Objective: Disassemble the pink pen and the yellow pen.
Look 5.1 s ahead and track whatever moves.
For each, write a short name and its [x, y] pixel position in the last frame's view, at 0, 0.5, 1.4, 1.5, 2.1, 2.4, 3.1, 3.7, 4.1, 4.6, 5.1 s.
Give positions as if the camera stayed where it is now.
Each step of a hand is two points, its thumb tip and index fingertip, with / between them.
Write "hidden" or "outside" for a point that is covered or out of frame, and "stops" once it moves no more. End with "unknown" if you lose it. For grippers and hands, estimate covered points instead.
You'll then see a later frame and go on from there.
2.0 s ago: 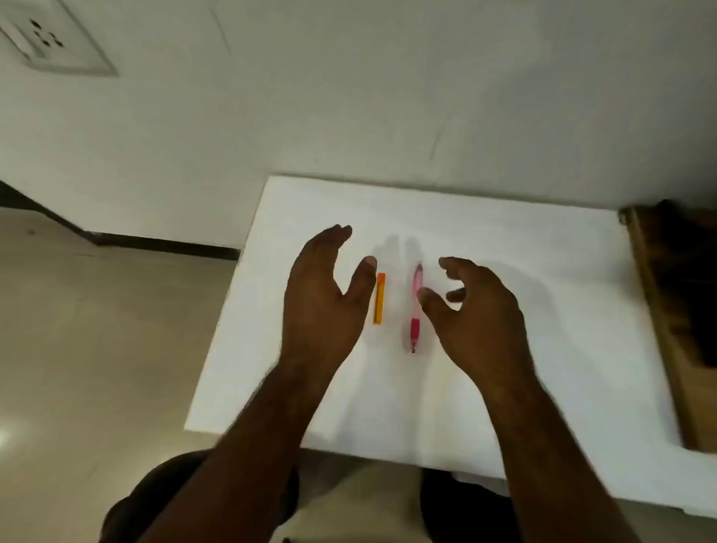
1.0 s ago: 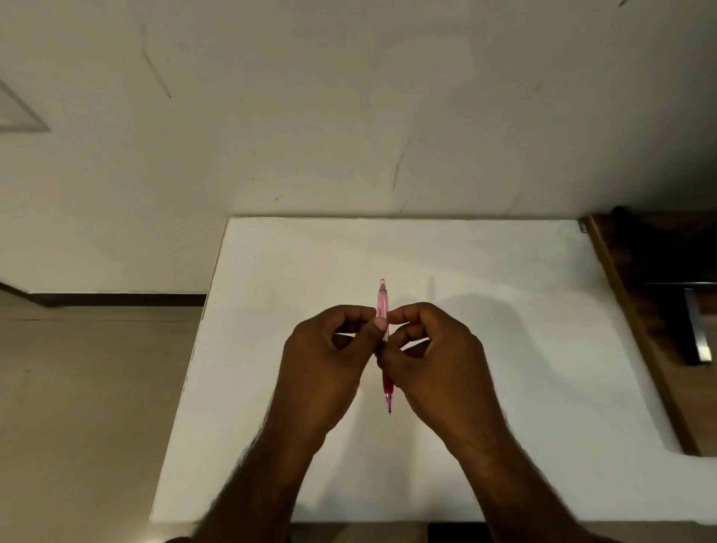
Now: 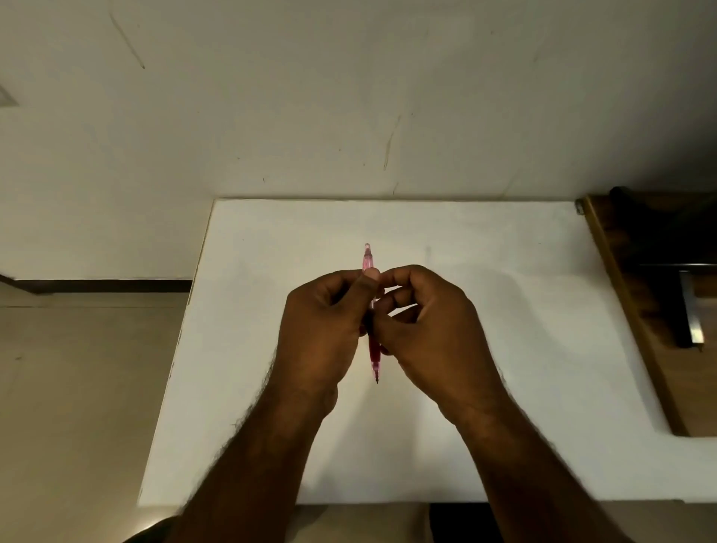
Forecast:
pink mechanical pencil: [372, 313] [376, 335] [372, 340] [377, 338] [376, 331] [376, 333] [344, 327] [375, 327] [406, 323] stops
yellow lead refill tube: hidden hidden hidden hidden hidden hidden hidden hidden [348, 320] [346, 304] [343, 293]
small translucent pink pencil cap: [367, 247] [384, 264] hidden hidden hidden hidden [370, 302] stops
tiny gray pencil eraser: hidden hidden [378, 278] [382, 276] [385, 274] [385, 277] hidden hidden [383, 298] stops
small orange tube cap: hidden hidden hidden hidden hidden hidden hidden hidden [348, 294] [359, 287] [377, 269]
left hand: [369, 270]/[384, 277] [382, 295]/[395, 306] [378, 302]/[388, 312] [384, 301]/[391, 310] [382, 295]/[390, 305] [384, 296]/[392, 306] [351, 290]/[357, 302] [374, 292]/[376, 297] [360, 302]/[338, 302] [361, 299]/[341, 306] [360, 292]/[359, 287]
right hand: [362, 305]/[375, 285] [400, 264]/[390, 280] [394, 283]/[402, 297] [388, 292]/[399, 303] [392, 266]/[383, 273] [390, 267]/[382, 276] [379, 289]/[395, 299] [375, 333]/[384, 317] [390, 324]/[415, 313] [389, 267]/[402, 276] [381, 263]/[388, 262]

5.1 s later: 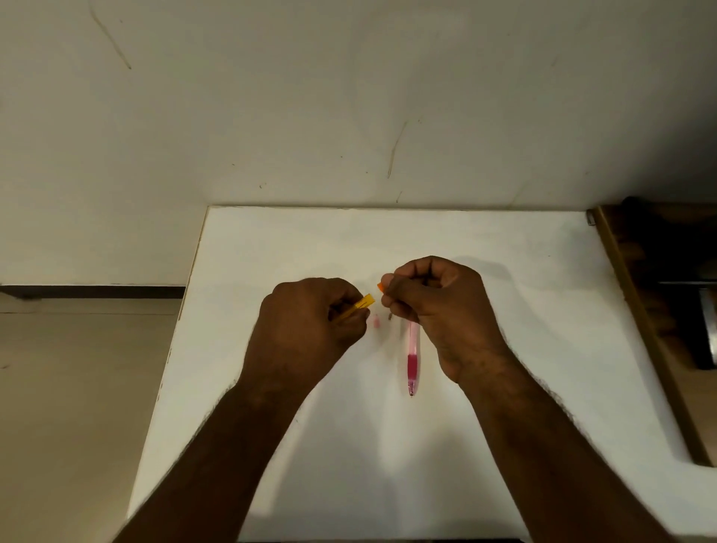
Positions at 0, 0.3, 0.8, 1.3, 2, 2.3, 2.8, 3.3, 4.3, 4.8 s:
yellow lead refill tube: [346, 312] [314, 298] [312, 300] [318, 295] [316, 281] [319, 276] [330, 278] [329, 281] [339, 302] [342, 294]
small orange tube cap: [382, 288] [352, 326] [341, 340] stops
thin dark pencil lead: hidden hidden hidden hidden [360, 282] [362, 273] [365, 271] [367, 269] [385, 266] [377, 269]
left hand: [364, 312]/[362, 306] [335, 293]/[330, 280] [337, 293]/[332, 285] [341, 305]/[350, 289] [341, 285]/[337, 269] [342, 277]/[337, 263] [347, 279]/[346, 268] [346, 278]/[349, 272] [357, 296]/[345, 275] [360, 280]/[357, 275]
right hand: [387, 280]/[394, 279] [355, 320]/[358, 316] [360, 309]/[354, 312] [360, 300]/[352, 286] [382, 272]/[385, 261] [381, 264]/[392, 251] [381, 256]/[393, 244] [384, 251]/[398, 234] [416, 247]/[431, 232] [396, 254]/[412, 232]

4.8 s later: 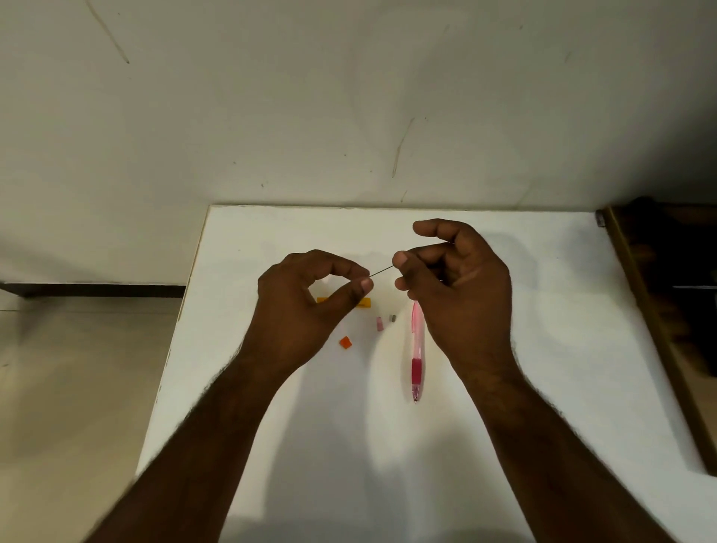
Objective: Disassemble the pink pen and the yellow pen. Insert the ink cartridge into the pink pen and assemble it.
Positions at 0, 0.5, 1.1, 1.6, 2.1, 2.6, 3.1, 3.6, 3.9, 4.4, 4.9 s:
pink mechanical pencil: [417, 349] [417, 349] [417, 349] [392, 295] [363, 280] [360, 279] [360, 276] [355, 273] [354, 275] stops
tiny gray pencil eraser: [393, 318] [393, 318] [393, 318] [393, 318] [393, 318] [393, 318] [393, 318] [393, 318] [392, 316] [415, 268] [410, 262]
thin dark pencil lead: [383, 270] [382, 269] [457, 240] [466, 235] [429, 238] [423, 239] hidden hidden hidden hidden hidden
left hand: [366, 281]/[363, 276] [375, 267]/[375, 271] [442, 336]/[402, 342] [401, 298]/[386, 301] [368, 284]/[357, 284] [362, 283]/[353, 282] [359, 285]/[356, 275] [354, 275]/[351, 268] [353, 280]/[351, 270] stops
right hand: [402, 254]/[419, 232] [391, 267]/[388, 268] [468, 236]/[465, 237] [480, 229]/[469, 236] [448, 226]/[438, 236] [441, 229]/[432, 239] [420, 241]/[416, 251] [435, 251]/[425, 259] [394, 307]/[394, 305] [425, 271]/[417, 274] [421, 266]/[414, 267]

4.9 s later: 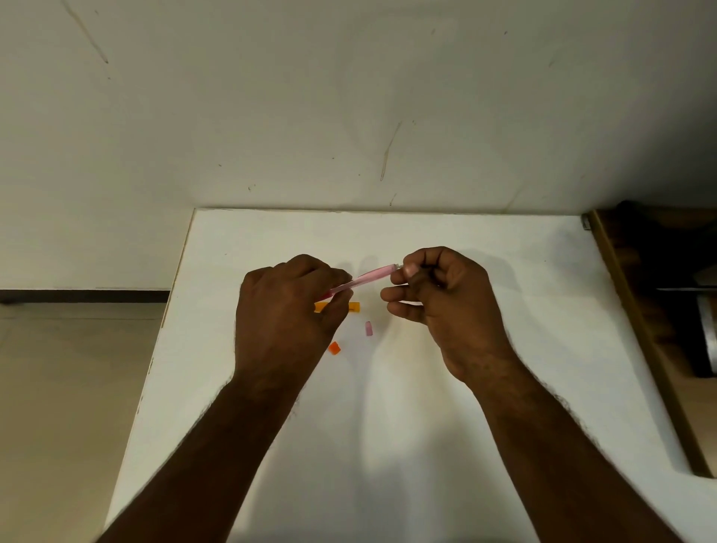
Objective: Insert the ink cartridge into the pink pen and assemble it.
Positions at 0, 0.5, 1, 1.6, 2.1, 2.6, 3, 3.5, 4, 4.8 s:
pink mechanical pencil: [346, 286] [346, 286] [345, 292] [341, 286] [338, 286] [343, 287] [343, 289] [361, 281] [386, 292] [392, 325]
small translucent pink pencil cap: [369, 328] [369, 328] [369, 328] [369, 328] [387, 293] [400, 268] [393, 275] [398, 233] [405, 239] [380, 275]
tiny gray pencil eraser: [401, 268] [400, 267] [399, 284] [390, 271] [388, 268] [393, 269] hidden hidden hidden hidden
left hand: [346, 289]/[346, 280] [346, 289]/[346, 281] [345, 293]/[349, 286] [340, 286]/[342, 279] [339, 287]/[341, 279] [343, 289]/[345, 281] [343, 290]/[345, 282] [363, 281]/[364, 279] [363, 297]/[351, 299] [311, 285]/[309, 282]
right hand: [413, 272]/[405, 273] [413, 271]/[405, 272] [435, 301]/[408, 290] [389, 308]/[382, 303] [396, 298]/[387, 295] [408, 273]/[407, 259] [404, 276]/[397, 265] [394, 279]/[396, 254] [387, 282]/[385, 288] [329, 324]/[343, 316]

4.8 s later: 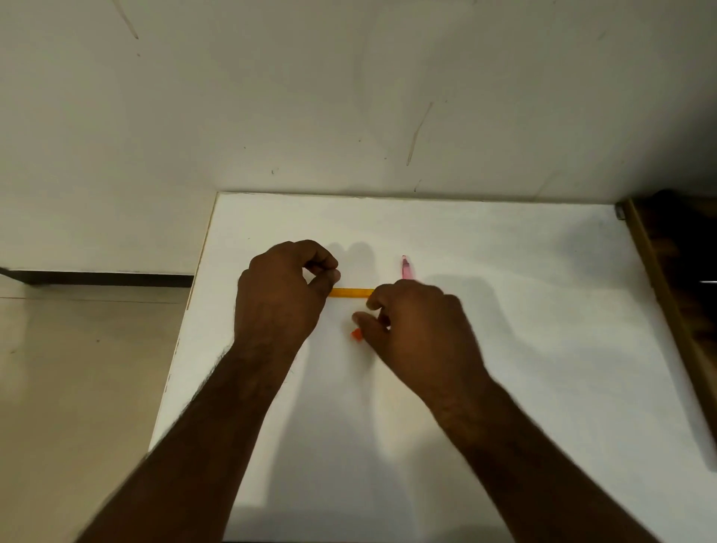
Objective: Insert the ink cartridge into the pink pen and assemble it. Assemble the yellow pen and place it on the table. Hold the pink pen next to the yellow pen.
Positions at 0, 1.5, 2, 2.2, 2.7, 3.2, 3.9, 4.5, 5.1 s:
pink mechanical pencil: [407, 272] [407, 272] [407, 272] [407, 272] [407, 272] [407, 272] [461, 269] [470, 265] [472, 266]
yellow lead refill tube: [354, 293] [379, 273] [376, 275] [377, 276] [375, 281] [367, 299] [379, 311] stops
small translucent pink pencil cap: [404, 260] [404, 260] [404, 260] [404, 260] [404, 260] [404, 260] [507, 224] [533, 248] [536, 251]
small orange tube cap: [357, 334] [408, 261] [407, 263] [406, 263] [400, 268] [370, 281] stops
left hand: [334, 269]/[332, 265] [379, 281]/[376, 273] [377, 280]/[376, 274] [378, 281]/[376, 275] [379, 283]/[375, 277] [372, 294]/[347, 310] [377, 253]/[357, 297] [351, 228]/[363, 262] [362, 247]/[361, 256]
right hand: [352, 309]/[366, 301] [417, 257]/[414, 252] [415, 260]/[412, 256] [414, 261]/[412, 257] [408, 267]/[405, 261] [417, 267]/[415, 251] [465, 245]/[465, 241] [529, 236]/[515, 249] [529, 243]/[508, 253]

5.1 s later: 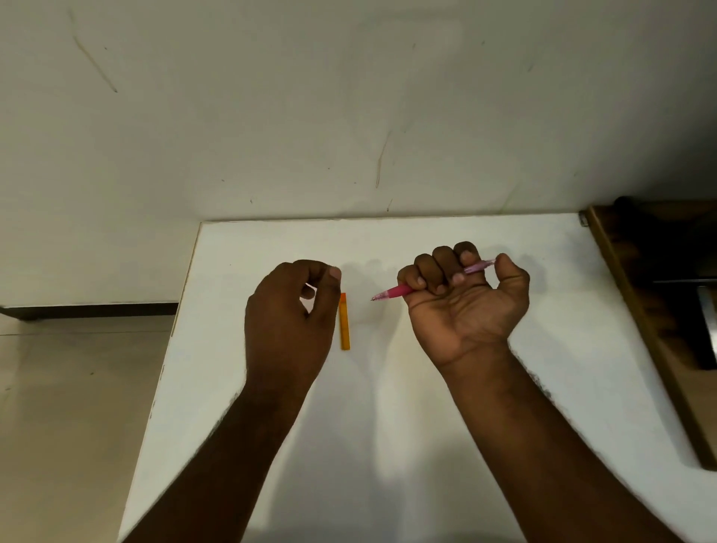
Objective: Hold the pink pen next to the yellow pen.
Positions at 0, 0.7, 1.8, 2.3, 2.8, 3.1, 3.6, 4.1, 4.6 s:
pink mechanical pencil: [434, 280] [450, 279] [451, 298] [450, 278] [442, 303] [472, 321] [470, 348] [465, 312] [470, 298]
small translucent pink pencil cap: [492, 262] [510, 260] [511, 273] [508, 260] [501, 283] [539, 300] [540, 328] [535, 288] [537, 280]
left hand: [329, 267]/[331, 276] [338, 280]/[317, 253] [338, 312]/[307, 272] [341, 274]/[313, 241] [340, 318]/[316, 285] [350, 336]/[325, 300] [347, 351]/[319, 312] [362, 334]/[336, 289] [347, 319]/[312, 261]
right hand: [487, 255]/[464, 266] [508, 251]/[483, 261] [507, 264]/[476, 279] [505, 251]/[475, 254] [494, 275]/[476, 281] [533, 287]/[509, 298] [538, 311]/[507, 323] [528, 277]/[505, 287] [532, 269]/[509, 275]

